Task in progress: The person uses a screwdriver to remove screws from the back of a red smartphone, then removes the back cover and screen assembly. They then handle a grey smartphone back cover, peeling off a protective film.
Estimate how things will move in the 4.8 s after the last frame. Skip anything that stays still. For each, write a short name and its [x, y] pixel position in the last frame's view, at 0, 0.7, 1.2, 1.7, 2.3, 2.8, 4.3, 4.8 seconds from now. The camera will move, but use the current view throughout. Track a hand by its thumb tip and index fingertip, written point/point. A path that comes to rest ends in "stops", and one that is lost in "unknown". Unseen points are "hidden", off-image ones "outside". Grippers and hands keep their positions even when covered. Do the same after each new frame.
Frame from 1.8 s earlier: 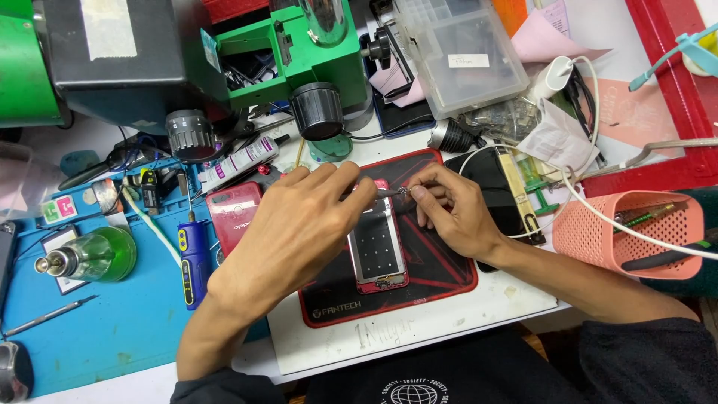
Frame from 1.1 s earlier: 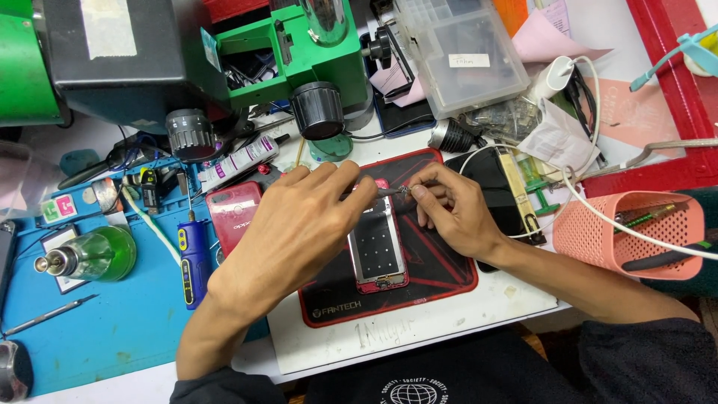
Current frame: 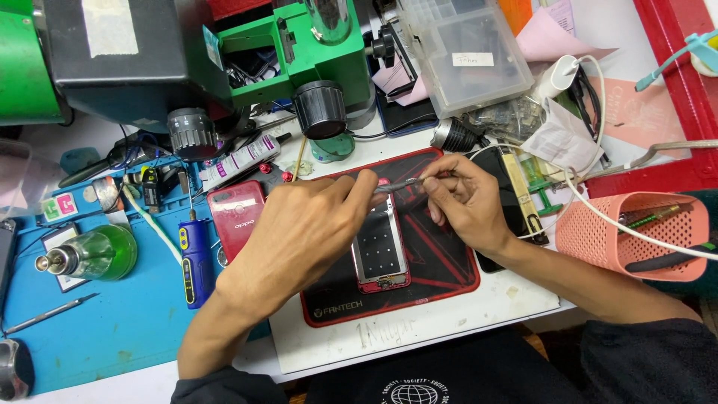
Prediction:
left hand: [380, 200]/[352, 203] [332, 195]/[354, 198] [335, 200]/[356, 200] [344, 201]/[369, 195] [353, 202]/[359, 212] [349, 211]/[361, 216] [362, 212]/[384, 196] [350, 205]/[369, 204]
right hand: [426, 183]/[426, 180] [419, 190]/[424, 185] [417, 191]/[422, 187] [414, 193]/[416, 190] [410, 198]/[411, 193] [416, 196]/[408, 182] stops

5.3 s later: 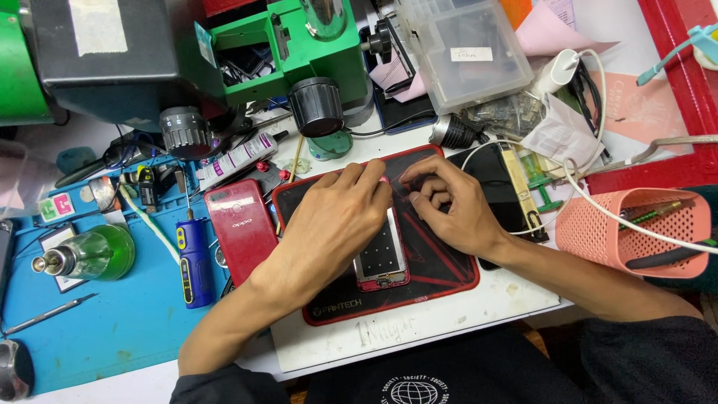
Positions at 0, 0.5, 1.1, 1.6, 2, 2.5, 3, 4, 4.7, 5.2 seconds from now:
left hand: [350, 205]/[368, 199] [365, 202]/[377, 206] [339, 181]/[357, 183] [342, 185]/[361, 181] [360, 173]/[357, 175] [400, 194]/[364, 177] [378, 186]/[362, 169] [363, 170]/[368, 184] [351, 183]/[365, 178] [353, 188]/[367, 188]

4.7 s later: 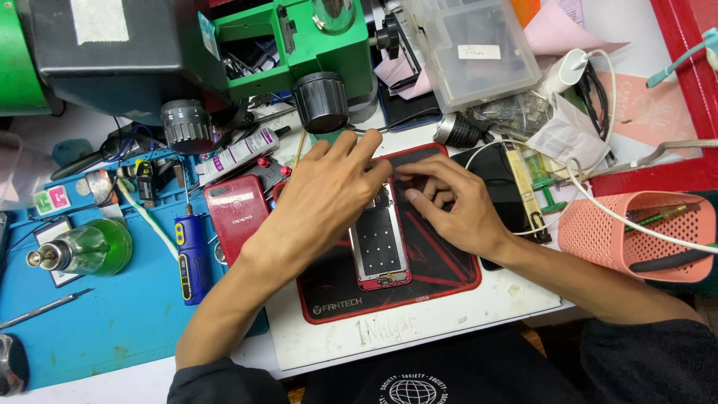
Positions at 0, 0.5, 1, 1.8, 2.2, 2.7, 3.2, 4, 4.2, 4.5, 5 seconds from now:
small silver precision screwdriver: hidden [396, 190] [387, 188] [390, 183] [392, 180] [391, 176] [397, 177] [397, 182] [399, 182] hidden hidden
left hand: [353, 180]/[368, 175] [356, 185]/[371, 186] [378, 186]/[361, 193] [359, 175]/[361, 187] [359, 174]/[361, 187] [384, 170]/[360, 182] [361, 168]/[372, 174] [380, 179]/[365, 195] [361, 181]/[369, 195] [361, 196]/[345, 204] [292, 216]/[304, 225]
right hand: [409, 192]/[400, 174] [406, 195]/[409, 192] [413, 188]/[410, 187] [418, 183]/[417, 184] [421, 181]/[420, 180] [425, 180]/[425, 176] [426, 179]/[426, 175] [426, 179]/[426, 177] [425, 180]/[425, 176] [400, 212]/[400, 162] [389, 287]/[400, 258]

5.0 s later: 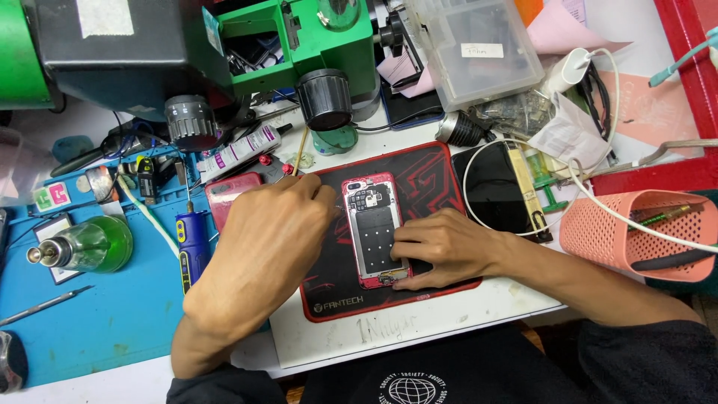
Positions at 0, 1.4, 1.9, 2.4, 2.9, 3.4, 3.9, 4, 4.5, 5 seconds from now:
red smartphone with exposed internals: [377, 230] [367, 189] stops
left hand: [297, 214]/[309, 223] [344, 236]/[349, 234] [341, 240]/[373, 219] [343, 240]/[371, 227] [358, 239]/[378, 233] [363, 231]/[358, 233] [359, 233]/[359, 229] [352, 231]/[358, 238] [357, 234]/[367, 235] [361, 237]/[370, 239]
right hand: [392, 285]/[404, 257] [393, 236]/[392, 235] [394, 236]/[387, 231] [392, 238]/[393, 229] [397, 233]/[405, 232] [392, 238]/[386, 228] [391, 239]/[386, 227] [392, 236]/[386, 226] [392, 237]/[397, 229] [392, 234]/[400, 230]

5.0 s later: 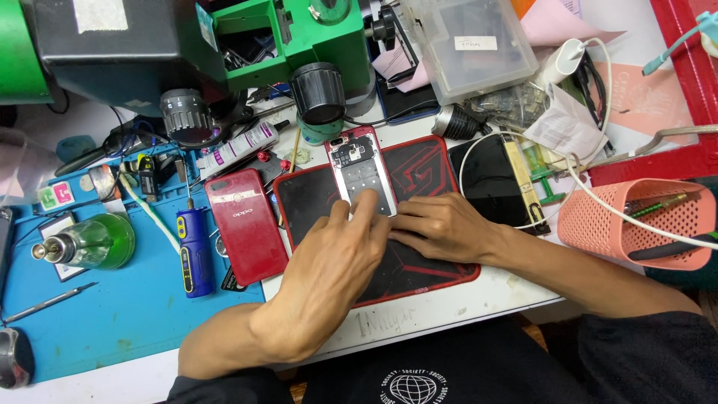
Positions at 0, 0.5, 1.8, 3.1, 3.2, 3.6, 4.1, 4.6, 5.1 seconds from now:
left hand: [358, 233]/[366, 234] [352, 224]/[357, 225] [340, 223]/[363, 227] [343, 206]/[343, 204] [344, 207]/[346, 202] [339, 203]/[343, 202] [326, 202]/[340, 197] [335, 207]/[336, 201] [337, 205]/[333, 199]
right hand: [390, 230]/[397, 225] [388, 230]/[386, 221] [390, 221]/[393, 210] [390, 206]/[383, 203] [390, 206]/[383, 203] [395, 197]/[384, 195] [395, 197]/[385, 192] [391, 196]/[388, 198] [398, 188]/[394, 186]

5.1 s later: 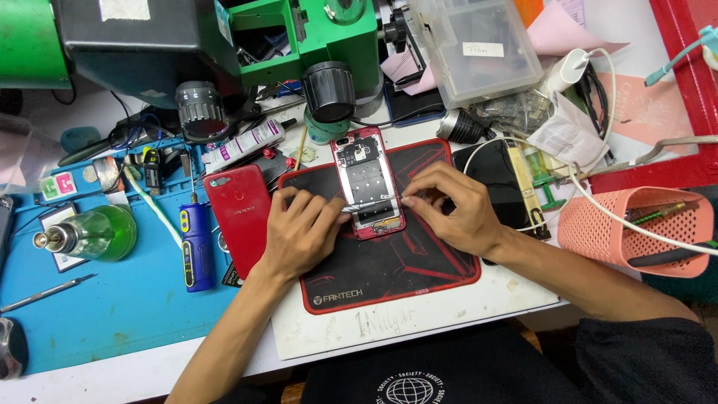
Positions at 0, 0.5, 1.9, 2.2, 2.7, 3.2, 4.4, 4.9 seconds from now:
small silver precision screwdriver: [355, 208] [354, 212] [349, 221] hidden hidden hidden hidden hidden
left hand: [346, 210]/[342, 204] [344, 214]/[340, 209] [335, 217]/[334, 220] [330, 231]/[341, 225] [366, 233]/[356, 216] [353, 215]/[356, 218] [375, 213]/[351, 218] [373, 218]/[371, 218]
right hand: [406, 194]/[403, 192] [404, 195]/[401, 196] [390, 217]/[389, 201] [392, 221]/[388, 210] [409, 226]/[388, 212] [393, 239]/[384, 215] [391, 240]/[390, 220] [399, 234]/[394, 224]

